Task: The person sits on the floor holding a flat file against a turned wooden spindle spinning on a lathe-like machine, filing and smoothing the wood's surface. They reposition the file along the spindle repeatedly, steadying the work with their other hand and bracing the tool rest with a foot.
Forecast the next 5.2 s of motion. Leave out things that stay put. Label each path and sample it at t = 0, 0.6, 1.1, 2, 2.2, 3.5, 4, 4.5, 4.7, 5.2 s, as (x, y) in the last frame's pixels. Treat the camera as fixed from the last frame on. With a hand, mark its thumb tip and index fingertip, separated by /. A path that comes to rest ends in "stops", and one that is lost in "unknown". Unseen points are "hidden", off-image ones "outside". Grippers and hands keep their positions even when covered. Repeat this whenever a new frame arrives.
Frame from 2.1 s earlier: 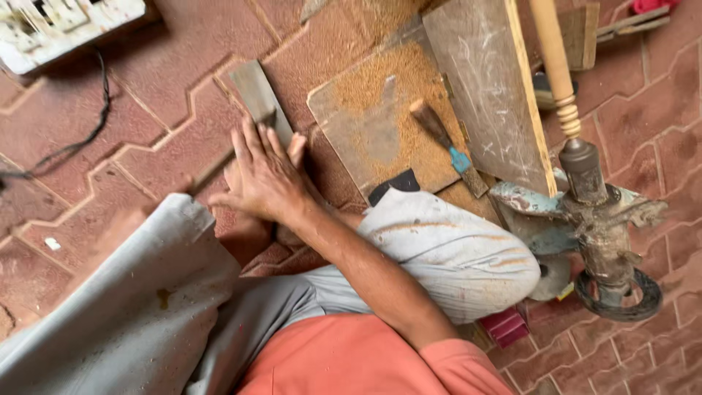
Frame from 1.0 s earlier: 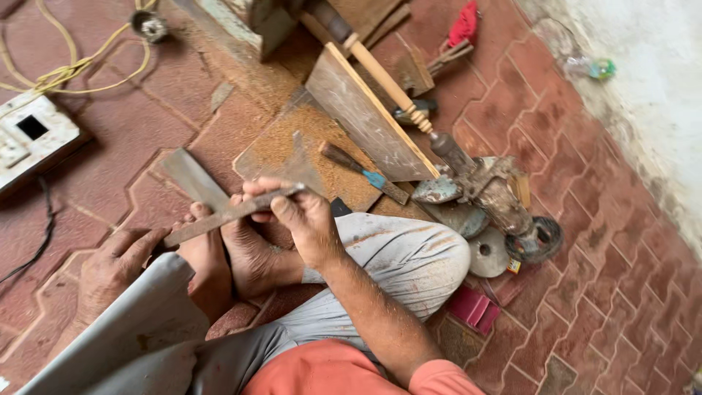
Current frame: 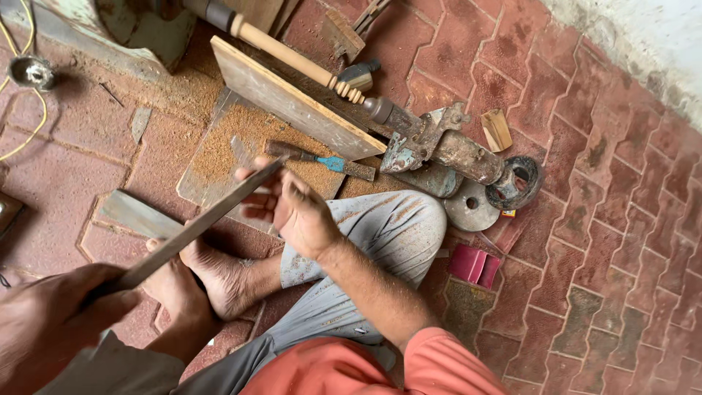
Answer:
long flat metal file: (181, 239) (277, 193) (284, 193) (287, 191) (286, 190) (285, 183) (283, 184) (288, 197) stops
left hand: (137, 298)/(129, 290) (256, 230)/(264, 240) (262, 228)/(263, 217) (267, 217)/(264, 237) (265, 219)/(265, 232) (263, 209)/(271, 215) (263, 214)/(262, 232) (275, 239)/(283, 241) (277, 238)/(287, 237) (279, 234)/(287, 236)
right hand: (298, 180)/(261, 162) (322, 109)/(305, 117) (344, 114)/(327, 122) (354, 114)/(338, 123) (354, 114)/(338, 122) (354, 108)/(337, 117) (349, 108)/(332, 115) (329, 106)/(307, 111) stops

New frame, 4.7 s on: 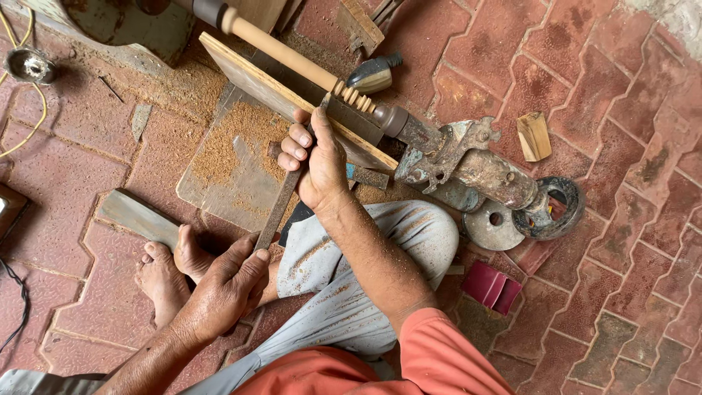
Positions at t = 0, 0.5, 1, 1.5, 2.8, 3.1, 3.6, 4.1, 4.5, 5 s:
left hand: (264, 255)/(277, 251) (265, 252)/(277, 251) (269, 254)/(277, 263) (272, 256)/(285, 258) (274, 254)/(286, 253) (270, 257)/(279, 247) (267, 254)/(278, 249) (269, 251)/(278, 247) (267, 251)/(277, 251) (269, 250)/(271, 238)

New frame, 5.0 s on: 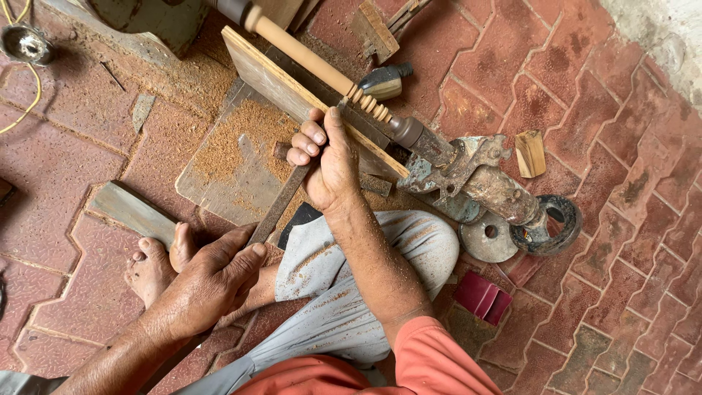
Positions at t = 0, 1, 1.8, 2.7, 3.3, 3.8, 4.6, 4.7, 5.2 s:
left hand: (261, 251)/(263, 238) (263, 250)/(269, 242) (264, 245)/(266, 237) (266, 246)/(264, 231) (262, 254)/(273, 248) (261, 253)/(273, 245) (250, 251)/(258, 237) stops

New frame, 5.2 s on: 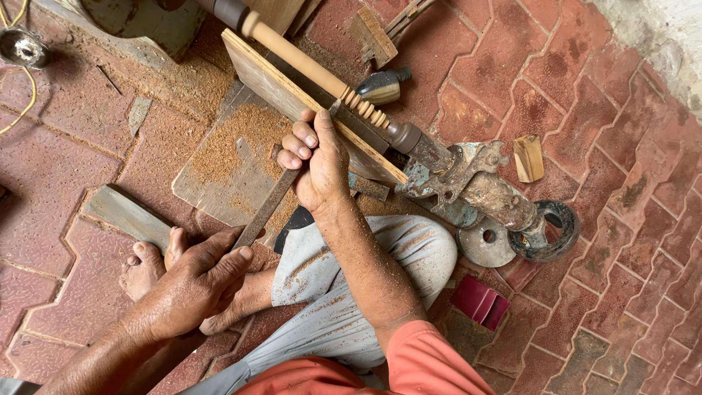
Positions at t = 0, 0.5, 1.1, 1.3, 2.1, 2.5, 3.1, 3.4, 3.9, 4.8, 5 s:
left hand: (246, 250)/(256, 244) (237, 246)/(240, 236) (251, 262)/(260, 250) (244, 256)/(249, 243) (257, 260)/(268, 249) (247, 260)/(252, 246) (252, 257)/(251, 240) (241, 249)/(243, 232) (242, 244)/(251, 230) (243, 236)/(249, 237) (244, 235)/(250, 239)

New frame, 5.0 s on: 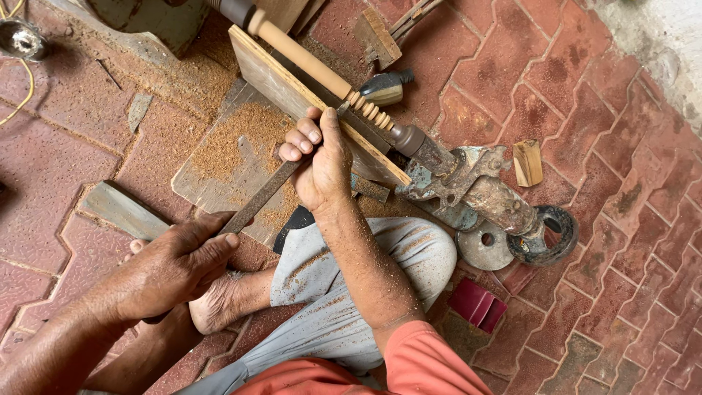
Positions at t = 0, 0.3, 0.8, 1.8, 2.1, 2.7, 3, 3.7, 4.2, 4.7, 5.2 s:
long flat metal file: (256, 204) (260, 208) (270, 216) (268, 214) (265, 212) (266, 208) (254, 206) (118, 103) (151, 116) (178, 125) (282, 198)
small steel bowl: (21, 41) (21, 41) (21, 41) (21, 41) (21, 41) (21, 41) (21, 41) (13, 24) (44, 29) (51, 40) (51, 40)
left hand: (238, 235)/(245, 239) (241, 246)/(241, 229) (258, 252)/(260, 242) (255, 253)/(253, 238) (249, 250)/(245, 235) (246, 245)/(249, 233) (242, 252)/(241, 246) (182, 121)/(174, 125) (202, 148)/(189, 152) (245, 198)/(239, 202) (269, 235)/(261, 234)
right hand: (335, 109)/(313, 114) (336, 109)/(314, 116) (333, 109)/(312, 117) (333, 109)/(312, 118) (336, 111)/(315, 118) (340, 111)/(318, 117) (306, 126)/(281, 127) (377, 134)/(389, 128) (380, 140)/(397, 131) (319, 186)/(304, 157) (313, 149)/(301, 143)

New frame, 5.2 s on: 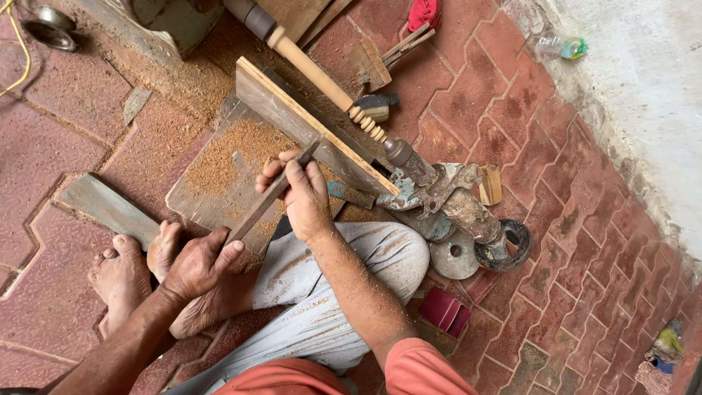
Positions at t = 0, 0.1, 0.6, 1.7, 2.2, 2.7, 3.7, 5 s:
long flat metal file: (260, 207) (266, 203) (268, 210) (269, 218) (268, 219) (265, 222) (266, 219) (258, 213)
left hand: (242, 244)/(233, 243) (244, 243)/(237, 247) (239, 250)/(252, 255) (245, 267)/(248, 252) (247, 267)/(246, 250) (243, 265)/(244, 251) (246, 262)/(245, 248) (236, 252)/(226, 232)
right hand: (296, 161)/(285, 154) (300, 156)/(288, 152) (320, 134)/(298, 131) (325, 132)/(307, 140) (323, 131)/(306, 140) unknown

